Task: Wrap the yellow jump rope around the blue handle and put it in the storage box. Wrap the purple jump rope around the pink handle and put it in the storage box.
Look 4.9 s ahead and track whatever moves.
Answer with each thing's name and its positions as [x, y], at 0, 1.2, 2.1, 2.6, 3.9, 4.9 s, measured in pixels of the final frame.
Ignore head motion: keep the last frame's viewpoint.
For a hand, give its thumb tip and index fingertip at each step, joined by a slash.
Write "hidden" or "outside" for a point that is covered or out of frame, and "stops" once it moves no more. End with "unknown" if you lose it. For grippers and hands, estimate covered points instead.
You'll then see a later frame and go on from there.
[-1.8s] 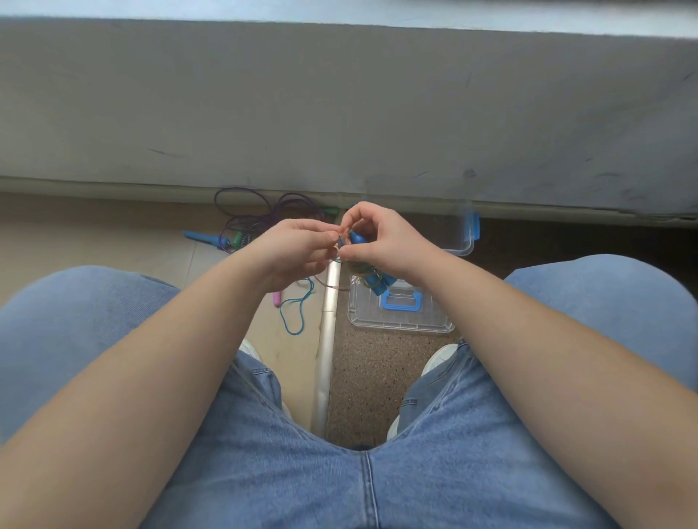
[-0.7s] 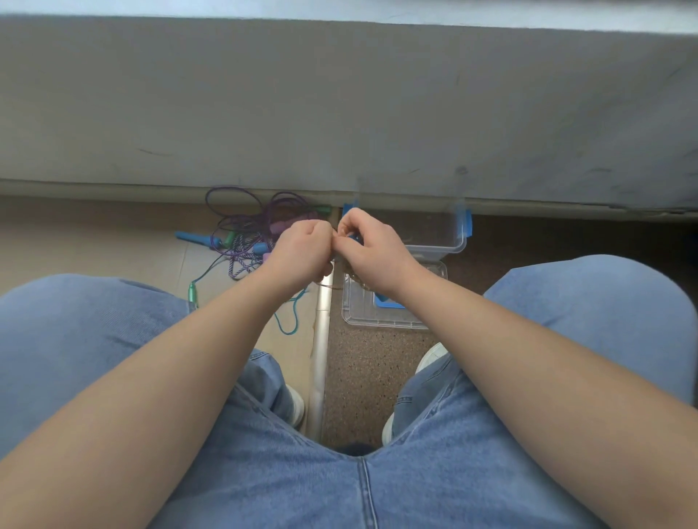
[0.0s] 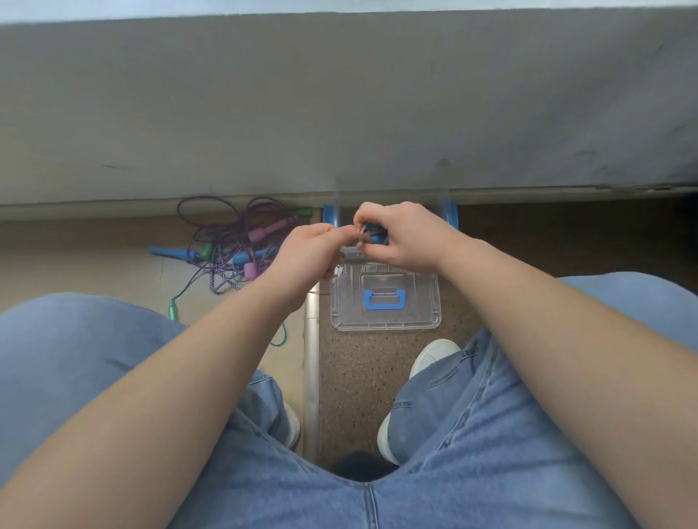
yellow jump rope with blue handles: [374, 235] [356, 239] stops
purple jump rope with pink handles: [253, 232] [253, 232] [250, 235] [246, 237] [295, 210] [351, 201]
left hand: [356, 227]/[343, 250] [327, 231]/[328, 226] [256, 267]/[245, 253] [248, 249]/[241, 246] [274, 203]/[287, 203] [359, 227]/[343, 235]
right hand: [358, 245]/[360, 232] [352, 216]/[358, 200] [277, 237]/[266, 225] [271, 237]/[269, 235] [311, 211]/[304, 209] [363, 212]/[369, 208]

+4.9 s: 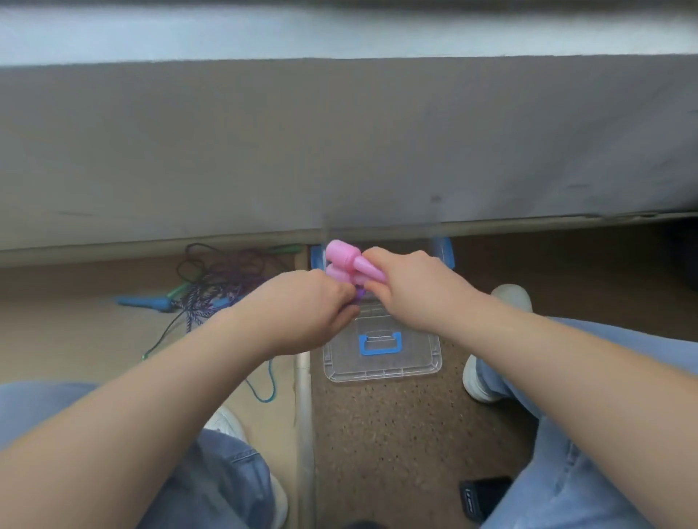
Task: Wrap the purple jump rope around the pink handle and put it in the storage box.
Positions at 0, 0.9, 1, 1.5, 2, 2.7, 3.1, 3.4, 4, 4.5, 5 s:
purple jump rope with pink handles: [351, 268] [315, 274] [342, 231] [325, 341] [356, 229] [301, 352] [380, 247] [334, 358] [372, 249] [320, 366] [375, 222]
left hand: [361, 296]/[342, 303] [320, 282]/[321, 290] [331, 257]/[334, 296] [344, 319]/[323, 299] [342, 280]/[349, 292] [342, 258]/[304, 292] [353, 295]/[341, 315] [357, 322]/[330, 312] [346, 284]/[336, 306] [355, 273]/[308, 293] [345, 270]/[339, 300]
right hand: [364, 277]/[370, 269] [331, 309]/[335, 302] [353, 268]/[358, 265] [363, 349]/[358, 344] [366, 264]/[387, 269] [329, 383]/[334, 370] [387, 274]/[405, 273] [359, 363]/[375, 364] [385, 272]/[406, 269] [357, 375]/[364, 361] [386, 256]/[402, 261]

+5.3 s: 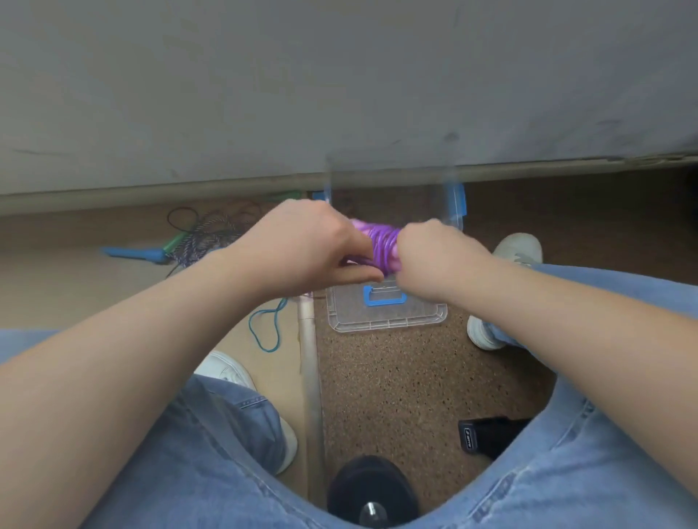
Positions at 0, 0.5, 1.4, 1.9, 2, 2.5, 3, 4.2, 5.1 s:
purple jump rope with pink handles: [378, 247] [346, 186] [360, 270] [355, 258] [351, 254] [371, 244] [362, 247] [361, 262] [366, 245]
left hand: [384, 265]/[346, 261] [325, 208]/[313, 221] [371, 258]/[337, 230] [349, 208]/[336, 239] [348, 203]/[337, 237] [350, 226]/[339, 199] [352, 216]/[345, 209] [354, 228]/[349, 222] [353, 224]/[350, 210]
right hand: [402, 262]/[411, 260] [363, 244]/[377, 244] [389, 287]/[402, 279] [349, 297]/[358, 209] [327, 260]/[344, 178] [373, 206]/[368, 221] [357, 209]/[349, 196] [361, 220]/[381, 259] [357, 222]/[376, 220]

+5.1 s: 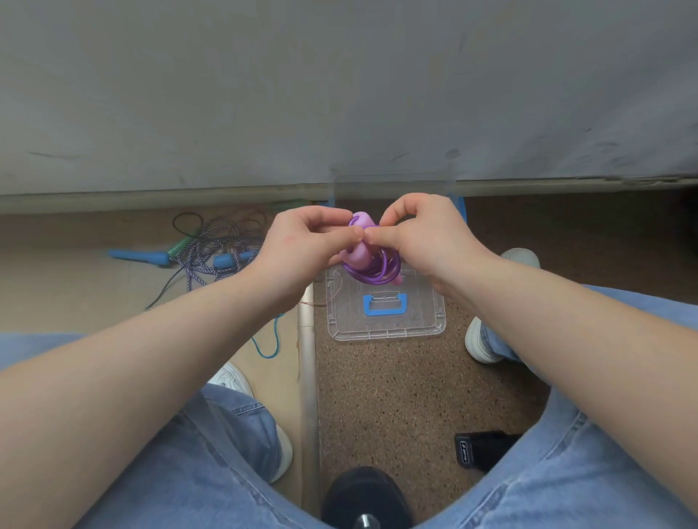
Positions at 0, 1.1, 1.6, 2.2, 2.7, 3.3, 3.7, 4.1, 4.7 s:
purple jump rope with pink handles: [369, 255] [359, 230] [367, 240] [361, 240] [363, 239] [375, 238] [376, 245] [373, 250] [390, 249]
left hand: [357, 235]/[354, 221] [353, 227]/[346, 204] [367, 244]/[354, 220] [348, 214]/[351, 216] [341, 227]/[355, 211] [340, 225]/[351, 209] [340, 230]/[349, 230] [368, 252]/[371, 264] [373, 227]/[327, 249]
right hand: [361, 233]/[379, 232] [372, 218]/[361, 209] [369, 231]/[377, 216] [357, 221]/[359, 214] [372, 226]/[387, 210] [348, 266]/[346, 206] [355, 273]/[357, 224] [366, 264]/[344, 225] [373, 240]/[370, 229]

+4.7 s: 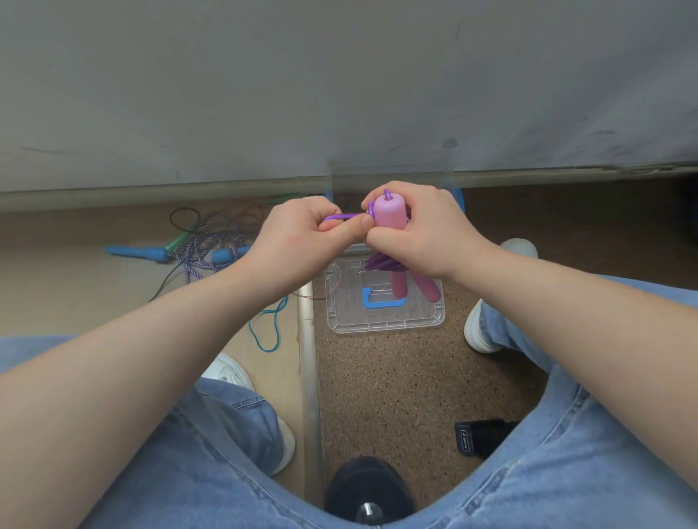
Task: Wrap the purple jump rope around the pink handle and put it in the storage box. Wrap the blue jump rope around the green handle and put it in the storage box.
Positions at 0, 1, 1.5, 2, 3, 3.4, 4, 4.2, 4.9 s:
purple jump rope with pink handles: [389, 240] [361, 225] [384, 204] [407, 222] stops
blue jump rope with green handles: [266, 313] [266, 313] [266, 313] [266, 313] [266, 313] [220, 220] [234, 271] [220, 273] [190, 363]
left hand: [372, 216]/[326, 240] [334, 242]/[322, 221] [352, 212]/[350, 204] [299, 237]/[305, 230] [242, 248]/[223, 246] [235, 236]/[239, 243] [216, 217]/[221, 212] [252, 254]/[259, 226] [236, 243]/[237, 264]
right hand: [373, 230]/[369, 219] [360, 208]/[360, 218] [389, 174]/[396, 187] [329, 218]/[323, 222] [260, 251]/[260, 237] [263, 242]/[264, 244] [282, 277]/[281, 281] [266, 255]/[262, 263] [340, 117]/[358, 130]

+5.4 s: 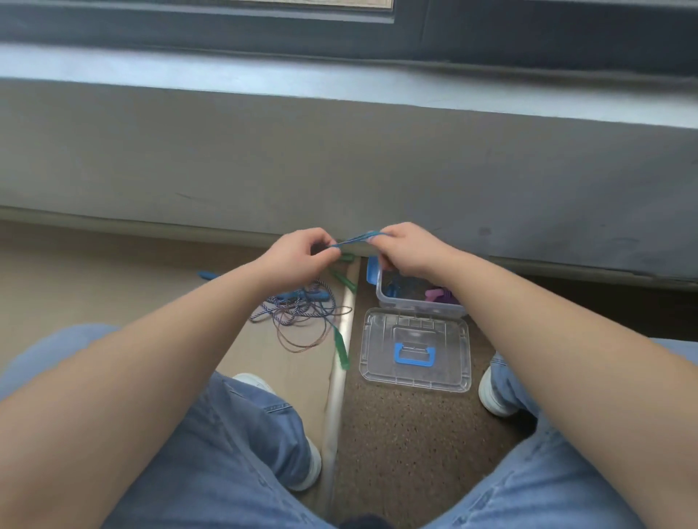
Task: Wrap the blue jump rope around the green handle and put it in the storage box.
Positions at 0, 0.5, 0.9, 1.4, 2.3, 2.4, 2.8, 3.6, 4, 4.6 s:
blue jump rope with green handles: [351, 241] [358, 264] [351, 265] [329, 275] [300, 245] [304, 249] [314, 267] [290, 308] [288, 300] [309, 283]
left hand: [337, 246]/[333, 254] [319, 269]/[321, 283] [334, 277]/[328, 291] [337, 255]/[336, 252] [282, 232]/[289, 232] [289, 234]/[296, 236] [281, 250]/[290, 248] [291, 302]/[292, 306] [276, 299]/[277, 305] [298, 286]/[297, 298]
right hand: [369, 237]/[380, 259] [398, 210]/[387, 204] [395, 252]/[411, 263] [344, 285]/[350, 270] [385, 255]/[382, 272] [387, 217]/[372, 225] [390, 244]/[393, 236] [314, 323]/[308, 326] [315, 309]/[311, 310] [345, 226]/[344, 229]

